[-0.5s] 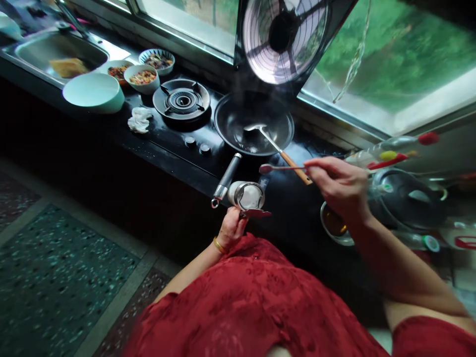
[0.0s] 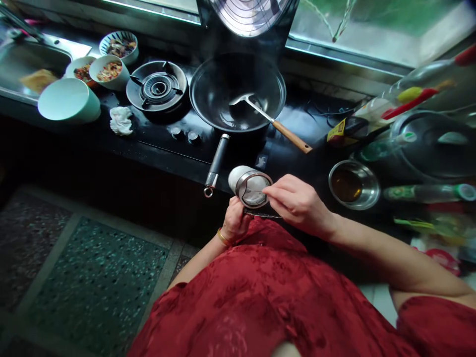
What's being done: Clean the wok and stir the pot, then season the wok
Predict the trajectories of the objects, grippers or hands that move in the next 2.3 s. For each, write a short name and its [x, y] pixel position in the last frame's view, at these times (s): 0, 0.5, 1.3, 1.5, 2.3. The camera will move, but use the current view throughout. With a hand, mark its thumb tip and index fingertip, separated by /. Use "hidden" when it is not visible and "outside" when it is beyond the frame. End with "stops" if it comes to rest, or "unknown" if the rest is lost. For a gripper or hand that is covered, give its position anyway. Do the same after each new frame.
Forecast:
glass seasoning jar with red flip lid: [251, 187] [252, 189] [243, 184] [240, 185] [301, 187]
small metal seasoning spoon: [258, 192] [264, 191] [264, 97] hidden hidden
left hand: [250, 215]/[253, 209] [250, 214]/[254, 209] [243, 205]/[248, 204] [240, 205]/[244, 206] [296, 197]/[298, 200]
right hand: [270, 197]/[259, 198] [276, 188]/[268, 191] [282, 92]/[278, 94] unknown

